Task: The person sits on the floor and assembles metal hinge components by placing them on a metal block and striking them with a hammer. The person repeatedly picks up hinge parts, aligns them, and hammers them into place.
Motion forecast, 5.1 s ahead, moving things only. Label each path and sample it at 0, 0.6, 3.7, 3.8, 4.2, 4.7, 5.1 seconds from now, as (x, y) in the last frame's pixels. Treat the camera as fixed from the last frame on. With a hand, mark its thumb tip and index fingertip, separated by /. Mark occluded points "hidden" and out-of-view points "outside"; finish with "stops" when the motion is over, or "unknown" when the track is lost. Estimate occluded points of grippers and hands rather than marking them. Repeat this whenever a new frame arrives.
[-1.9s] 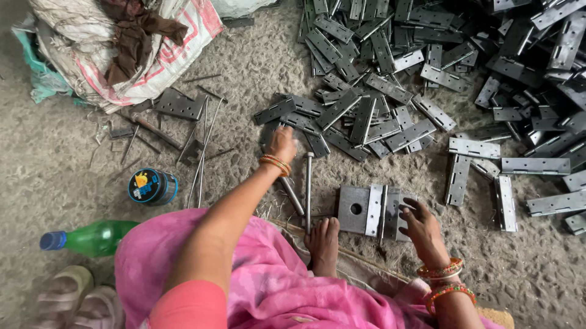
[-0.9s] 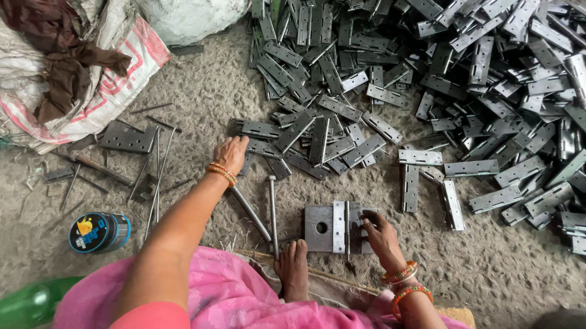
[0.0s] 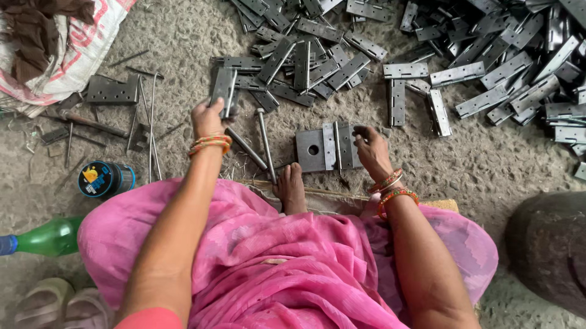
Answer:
steel hinge: (223, 91) (299, 131) hidden hidden (311, 137) (302, 141) (318, 144)
left hand: (221, 98)/(221, 97) (294, 140)/(288, 132) unknown

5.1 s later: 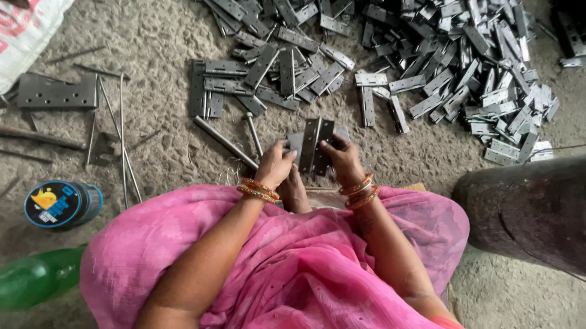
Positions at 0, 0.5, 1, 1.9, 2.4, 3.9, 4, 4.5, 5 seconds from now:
steel hinge: (317, 146) (340, 143) (319, 144) (334, 142) stops
steel hinge: hidden hidden hidden hidden hidden (291, 118) (302, 123) (311, 152) (271, 96)
left hand: (295, 151)/(290, 144) (303, 152)/(297, 141) (312, 145)/(305, 136) (305, 130)/(303, 126) (266, 118)/(266, 113) (271, 124)/(263, 122) (284, 133)/(278, 131) (309, 164)/(309, 162) (283, 122)/(273, 113)
right hand: (322, 141)/(320, 135) (345, 140)/(347, 128) (319, 135)/(323, 127) (233, 159)/(235, 147) (245, 125)/(237, 118) (290, 115)/(289, 108) (303, 124)/(301, 116) (332, 154)/(330, 146) (321, 148)/(330, 136)

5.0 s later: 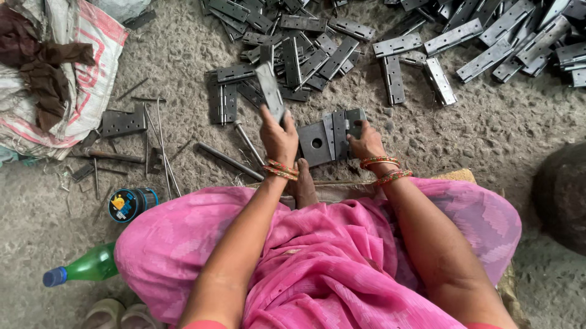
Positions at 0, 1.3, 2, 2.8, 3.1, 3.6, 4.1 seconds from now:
metal block with a hole: (331, 140) (333, 141) (320, 134) stops
steel hinge: (347, 132) (347, 132) (347, 132) (330, 124) (331, 124) (325, 122) (330, 121)
steel hinge: (271, 91) (308, 124) (296, 113) (291, 120) (277, 81) (294, 104) (293, 120)
left hand: (288, 115)/(276, 108) (304, 139)/(297, 132) (292, 130)/(285, 127) (291, 136)/(283, 133) (285, 108)/(276, 109) (293, 121)/(284, 118) (291, 134)/(286, 130)
right hand: (346, 134)/(358, 118) (364, 162)/(371, 132) (353, 150)/(356, 130) (315, 168)/(315, 145) (318, 164)/(316, 143) (324, 146)/(326, 132) (328, 129)/(328, 119)

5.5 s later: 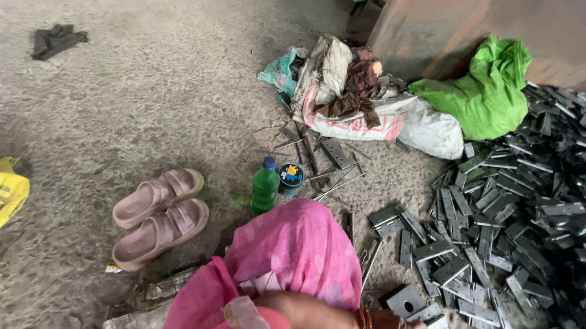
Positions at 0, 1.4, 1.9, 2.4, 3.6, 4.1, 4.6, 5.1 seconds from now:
steel hinge: hidden outside (432, 305) (396, 289) (403, 296) outside hidden hidden
stack of steel hinges: (434, 328) (434, 328) (434, 328) (434, 328) (434, 328) (434, 328) outside outside
left hand: outside outside (425, 303)/(426, 304) (395, 290)/(385, 293) (397, 292)/(394, 287) outside outside/(414, 305) outside
right hand: (429, 310)/(429, 308) outside outside outside outside outside outside outside

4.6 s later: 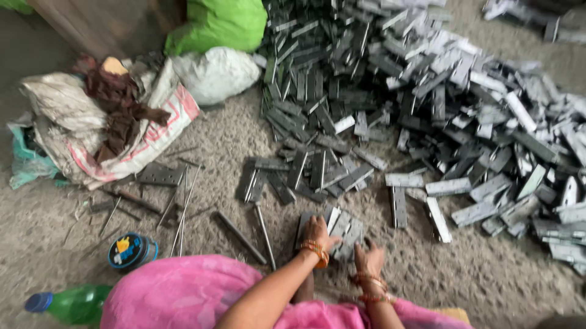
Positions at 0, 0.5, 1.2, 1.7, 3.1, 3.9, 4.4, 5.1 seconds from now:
long steel bolt with a head: (266, 236) (266, 236) (266, 236) (259, 225) (300, 153) (189, 256) (326, 192) (328, 212)
stack of steel hinges: (344, 232) (361, 244) (338, 236) stops
left hand: (345, 236)/(322, 214) (357, 253)/(350, 222) (337, 234)/(335, 209) (274, 237)/(263, 229) (285, 193)/(290, 188) (217, 240)/(218, 204) (309, 218)/(309, 208) (314, 231)/(312, 224)
right hand: (355, 238)/(365, 233) (359, 236)/(369, 249) (338, 237)/(345, 224) (336, 236)/(341, 232) (333, 237)/(339, 229) (333, 239)/(341, 230) (334, 237)/(347, 227) (333, 238)/(340, 229)

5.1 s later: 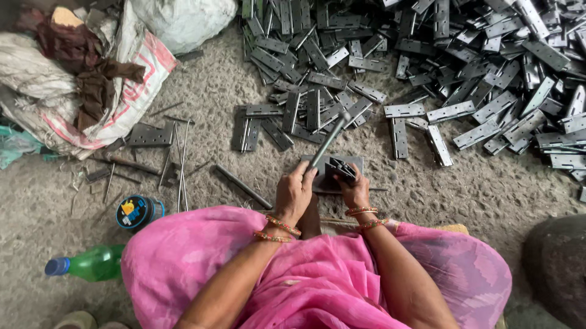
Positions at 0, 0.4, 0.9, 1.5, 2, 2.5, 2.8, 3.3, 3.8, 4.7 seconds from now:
long steel bolt with a head: (327, 143) (341, 169) (301, 95) (289, 94) (319, 123) (323, 163) (258, 166) (285, 180) stops
stack of steel hinges: (342, 170) (343, 171) (343, 170) (342, 170) (342, 170) (338, 173) (336, 174) (344, 173) (382, 169) hidden
left hand: (314, 169)/(312, 163) (322, 182)/(319, 176) (305, 155)/(303, 137) (296, 152)/(292, 140) (308, 162)/(306, 155) (307, 183)/(304, 182) (260, 176)/(269, 185) (275, 186)/(265, 186) (282, 181)/(283, 182) (297, 182)/(298, 182)
right hand: (335, 176)/(341, 166) (334, 176)/(340, 166) (335, 176)/(343, 164) (335, 176)/(341, 166) (335, 175)/(343, 163) (333, 178)/(339, 167) (334, 180)/(340, 166) (339, 176)/(343, 169) (384, 165)/(381, 166) (536, 144)/(534, 141)

